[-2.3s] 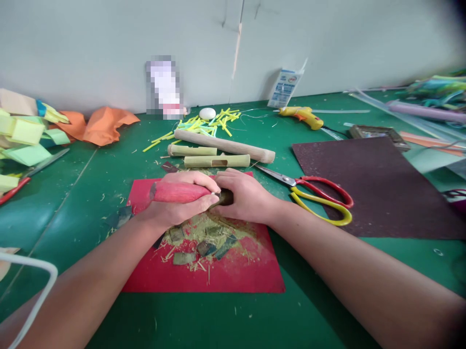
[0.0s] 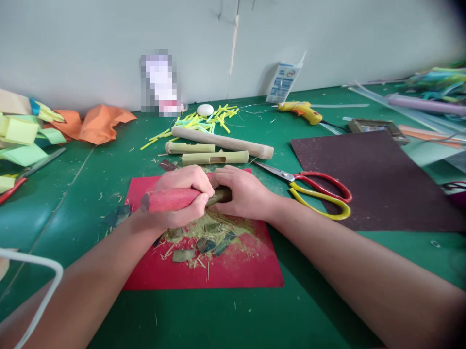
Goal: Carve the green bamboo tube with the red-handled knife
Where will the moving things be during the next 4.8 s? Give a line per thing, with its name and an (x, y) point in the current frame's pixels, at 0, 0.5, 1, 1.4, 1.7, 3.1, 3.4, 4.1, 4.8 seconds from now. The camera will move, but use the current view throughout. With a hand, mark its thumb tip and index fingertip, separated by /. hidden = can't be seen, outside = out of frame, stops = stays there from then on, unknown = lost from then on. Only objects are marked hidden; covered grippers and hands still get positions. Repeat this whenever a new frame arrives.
red-handled carving knife: (175, 200) (164, 196) (162, 189) (181, 192) (182, 193) (177, 193) (172, 195) (161, 200) (162, 208)
left hand: (207, 197)/(211, 200) (200, 190)/(200, 199) (196, 183)/(199, 194) (211, 191)/(215, 188) (213, 193)/(215, 190) (205, 187)/(211, 192) (202, 185)/(204, 193) (193, 188)/(192, 198) (190, 194)/(194, 197)

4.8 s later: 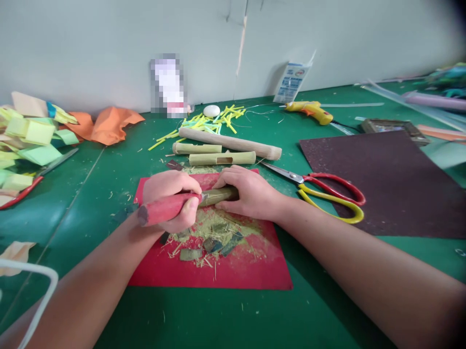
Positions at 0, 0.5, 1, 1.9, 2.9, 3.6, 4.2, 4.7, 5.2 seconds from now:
red-handled carving knife: (170, 207) (187, 198) (186, 194) (189, 198) (170, 204) (187, 195) (179, 201) (168, 206) (184, 200)
left hand: (197, 194)/(200, 197) (214, 190)/(217, 190) (210, 188)/(215, 188) (217, 193)/(221, 193) (199, 195)/(202, 200) (214, 192)/(218, 190) (209, 194)/(215, 196) (198, 194)/(203, 198) (212, 194)/(213, 190)

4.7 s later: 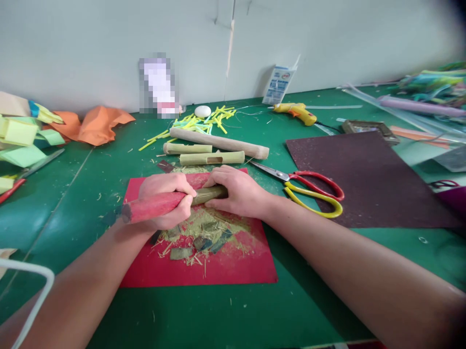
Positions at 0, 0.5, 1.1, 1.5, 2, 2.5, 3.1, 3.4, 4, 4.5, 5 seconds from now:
red-handled carving knife: (158, 206) (174, 199) (175, 198) (172, 200) (158, 203) (173, 189) (170, 197) (158, 196) (154, 184) (144, 179) (159, 186)
left hand: (188, 193)/(193, 197) (202, 193)/(203, 189) (202, 194)/(208, 192) (198, 194)/(203, 194) (189, 196)/(193, 199) (201, 189)/(204, 186) (197, 192)/(201, 194) (188, 192)/(191, 198) (183, 180)/(186, 188) (177, 175)/(181, 184) (190, 190)/(194, 193)

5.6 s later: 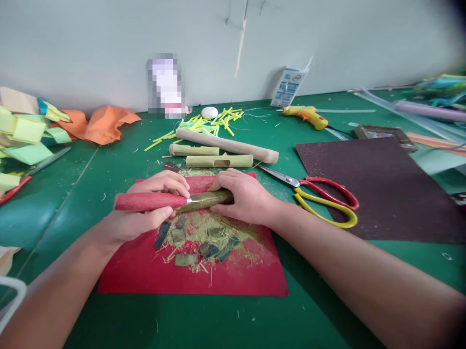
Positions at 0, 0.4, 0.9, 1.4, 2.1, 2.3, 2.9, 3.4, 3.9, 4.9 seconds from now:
red-handled carving knife: (155, 202) (160, 191) (157, 191) (156, 195) (165, 200) (161, 201) (164, 203) (168, 204) (170, 204) (182, 203)
left hand: (177, 206)/(187, 201) (178, 197)/(175, 187) (170, 196)/(168, 184) (163, 201)/(165, 189) (170, 206)/(179, 192) (167, 206)/(176, 192) (172, 207)/(181, 193) (172, 208)/(182, 193) (176, 209)/(186, 194) (185, 208)/(190, 192)

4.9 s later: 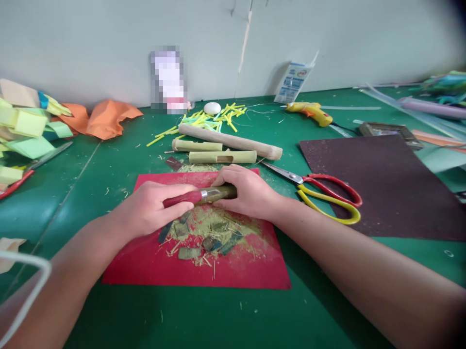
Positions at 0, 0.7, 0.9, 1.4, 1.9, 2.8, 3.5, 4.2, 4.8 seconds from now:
red-handled carving knife: (185, 199) (184, 198) (192, 200) (185, 197) (188, 197) (185, 196) (180, 167) (191, 168) (250, 145)
dark green bamboo tube: (213, 195) (213, 194) (217, 193) (214, 194) (216, 194) (213, 195) (211, 197) (222, 184) (219, 194)
left hand: (189, 203)/(193, 188) (195, 203)/(197, 188) (202, 202)/(205, 191) (196, 201)/(198, 188) (197, 202)/(203, 188) (186, 200)/(197, 189) (179, 146)/(175, 144) (213, 157)/(210, 151) (208, 202)/(208, 193)
right hand: (217, 202)/(216, 192) (216, 201)/(217, 192) (216, 202)/(217, 191) (215, 202)/(218, 192) (215, 202)/(217, 192) (217, 202)/(218, 192) (212, 197)/(215, 183) (198, 196)/(207, 187) (211, 154)/(223, 156)

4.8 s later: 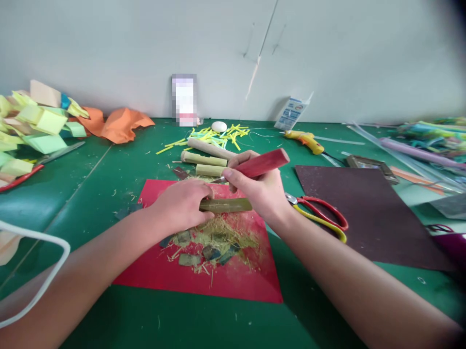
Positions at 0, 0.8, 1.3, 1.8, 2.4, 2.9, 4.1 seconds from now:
red-handled carving knife: (256, 166) (265, 174) (248, 184) (246, 177) (247, 179) (249, 181) (264, 186)
left hand: (211, 212)/(211, 204) (202, 204)/(222, 190) (202, 192)/(218, 189) (205, 201)/(218, 196) (214, 208)/(220, 191) (214, 210)/(221, 192) (215, 208)/(217, 194)
right hand: (222, 170)/(232, 172) (231, 176)/(229, 171) (212, 195)/(218, 193) (213, 185)/(224, 193) (211, 192)/(215, 191) (215, 185)/(218, 192) (230, 191)/(234, 202)

